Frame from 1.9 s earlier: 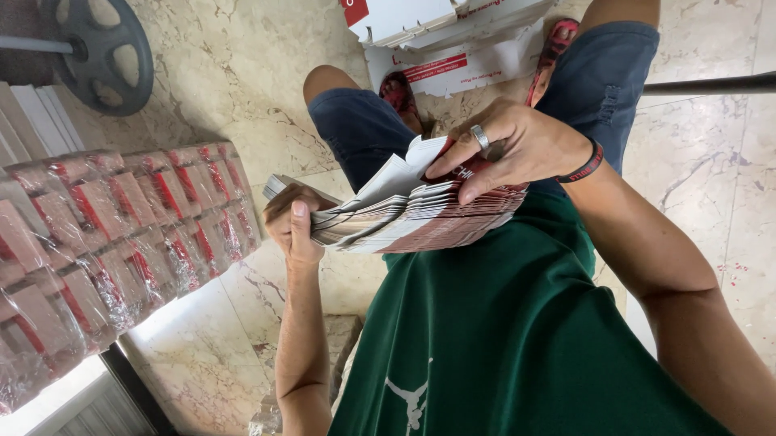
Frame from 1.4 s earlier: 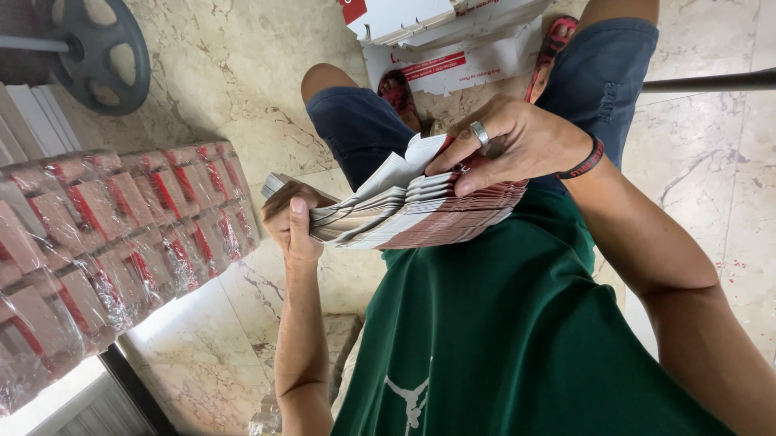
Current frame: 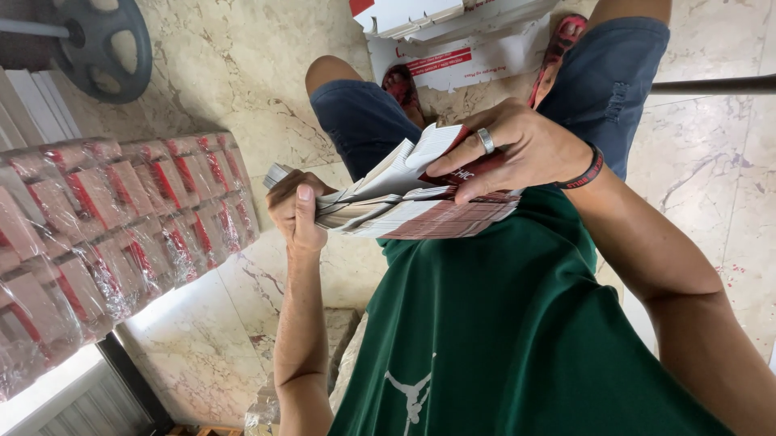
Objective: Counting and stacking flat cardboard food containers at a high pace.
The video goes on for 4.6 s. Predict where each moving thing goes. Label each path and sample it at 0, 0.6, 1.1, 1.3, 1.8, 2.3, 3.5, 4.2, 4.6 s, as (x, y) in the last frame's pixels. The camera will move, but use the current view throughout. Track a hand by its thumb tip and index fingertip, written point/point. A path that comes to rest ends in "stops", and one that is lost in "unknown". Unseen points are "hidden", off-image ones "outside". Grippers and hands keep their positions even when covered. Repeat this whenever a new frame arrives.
bundle of flat red and white Chicken Run cartons: (390, 197) (389, 192) (389, 191) (388, 189) (383, 194) (358, 204) (352, 203) stops
left hand: (299, 187)/(327, 206) (304, 180)/(327, 198) (307, 171)/(330, 187) (306, 172)/(329, 188) (302, 168)/(325, 194) (301, 167)/(320, 200) (299, 158)/(314, 200) stops
right hand: (451, 202)/(429, 171) (455, 137)/(419, 162) (452, 185)/(424, 147) (453, 181)/(423, 144) (445, 175)/(420, 144) (437, 144)/(417, 126) (437, 185)/(413, 132) stops

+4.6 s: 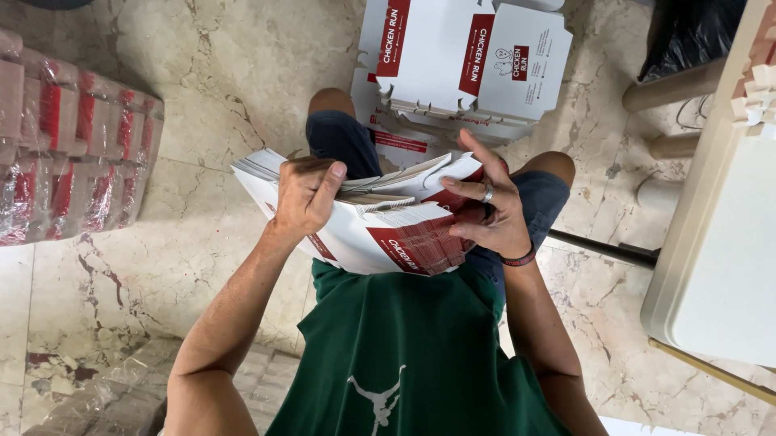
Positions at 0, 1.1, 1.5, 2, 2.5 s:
left hand: (337, 159)/(319, 203) (335, 161)/(317, 202) (332, 163)/(324, 201) (329, 167)/(324, 206) (324, 170)/(328, 204)

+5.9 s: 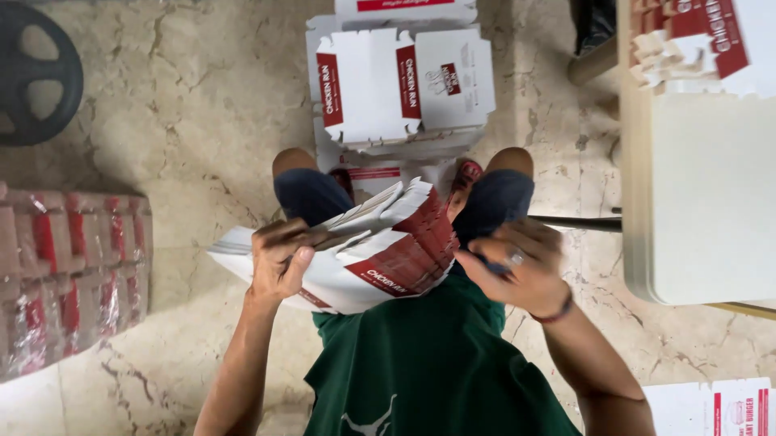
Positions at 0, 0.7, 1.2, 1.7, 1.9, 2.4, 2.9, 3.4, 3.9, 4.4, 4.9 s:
left hand: (308, 245)/(323, 254) (315, 246)/(335, 225) (309, 244)/(331, 225) (307, 258)/(328, 242) (305, 259)/(330, 242) (307, 260)/(330, 242) (298, 260)/(303, 218) (291, 244)/(319, 218) (296, 248)/(322, 222) stops
right hand: (464, 254)/(473, 252) (428, 252)/(432, 224) (411, 237)/(423, 192) (406, 243)/(426, 209) (406, 245)/(426, 209) (407, 243)/(425, 208) (405, 208)/(388, 214) (407, 259)/(390, 218) (406, 248)/(393, 218) (392, 227)/(384, 233) (398, 260)/(382, 231)

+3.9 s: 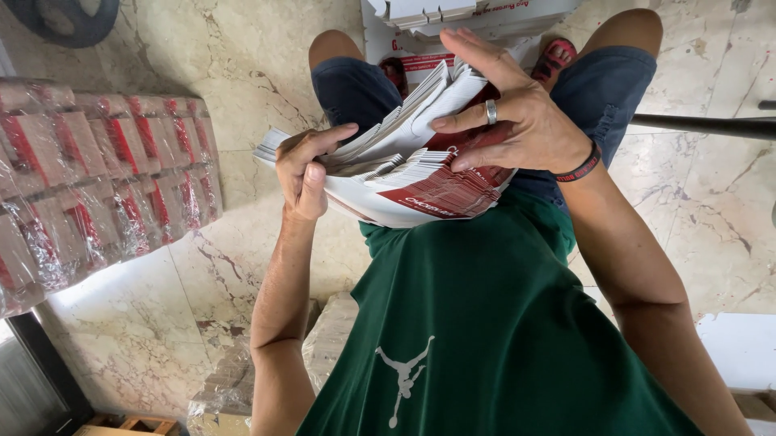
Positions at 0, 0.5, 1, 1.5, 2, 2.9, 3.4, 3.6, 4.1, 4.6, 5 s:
bundle of flat red and white Chicken Run cartons: (388, 162) (379, 167) (381, 165) (382, 166) (367, 168) (350, 177) (346, 176) (345, 175) (351, 174) (353, 170) (358, 182)
left hand: (315, 166)/(351, 131) (317, 166)/(350, 130) (317, 169)/(351, 131) (316, 169)/(352, 132) (318, 168)/(350, 128) (318, 168)/(348, 123) (317, 176)/(346, 131) (314, 178)/(346, 132) (312, 180)/(346, 135) (312, 182)/(347, 137) (311, 205)/(347, 159)
right hand: (452, 166)/(437, 127) (436, 138)/(425, 146) (441, 181)/(422, 144) (437, 154)/(426, 136) (442, 155)/(415, 146) (437, 175)/(419, 133) (433, 174)/(419, 136) (435, 173)/(418, 139) (436, 171)/(418, 140) (438, 169)/(418, 142) (437, 192)/(417, 164)

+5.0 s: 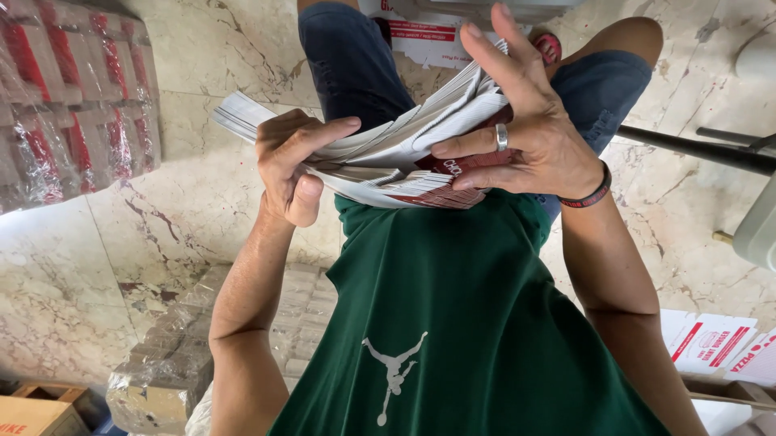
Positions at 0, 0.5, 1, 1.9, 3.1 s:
left hand: (312, 179)/(353, 128) (314, 197)/(352, 143) (315, 197)/(353, 143) (316, 191)/(356, 138) (320, 185)/(358, 133)
right hand: (451, 180)/(435, 146) (450, 190)/(434, 156) (452, 191)/(435, 157) (456, 182)/(437, 151) (448, 161)/(445, 143)

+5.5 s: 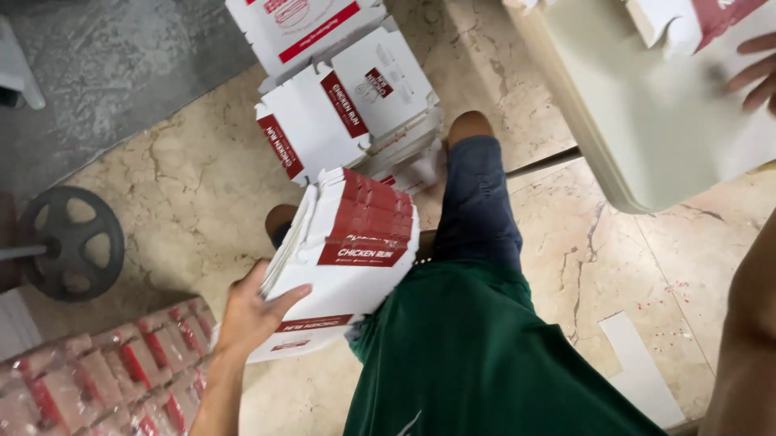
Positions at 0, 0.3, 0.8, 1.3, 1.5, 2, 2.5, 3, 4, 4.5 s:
bundle of flat red and white Chicken Run cartons: (327, 266) (408, 192) outside (762, 79) (753, 73) (765, 72) outside outside (647, 107) (364, 158)
left hand: (307, 288)/(292, 273) (400, 230)/(382, 195) outside outside outside (512, 8)/outside (581, 11)/outside (611, 15)/outside (473, 115)/(430, 71) (304, 182)/(283, 183)

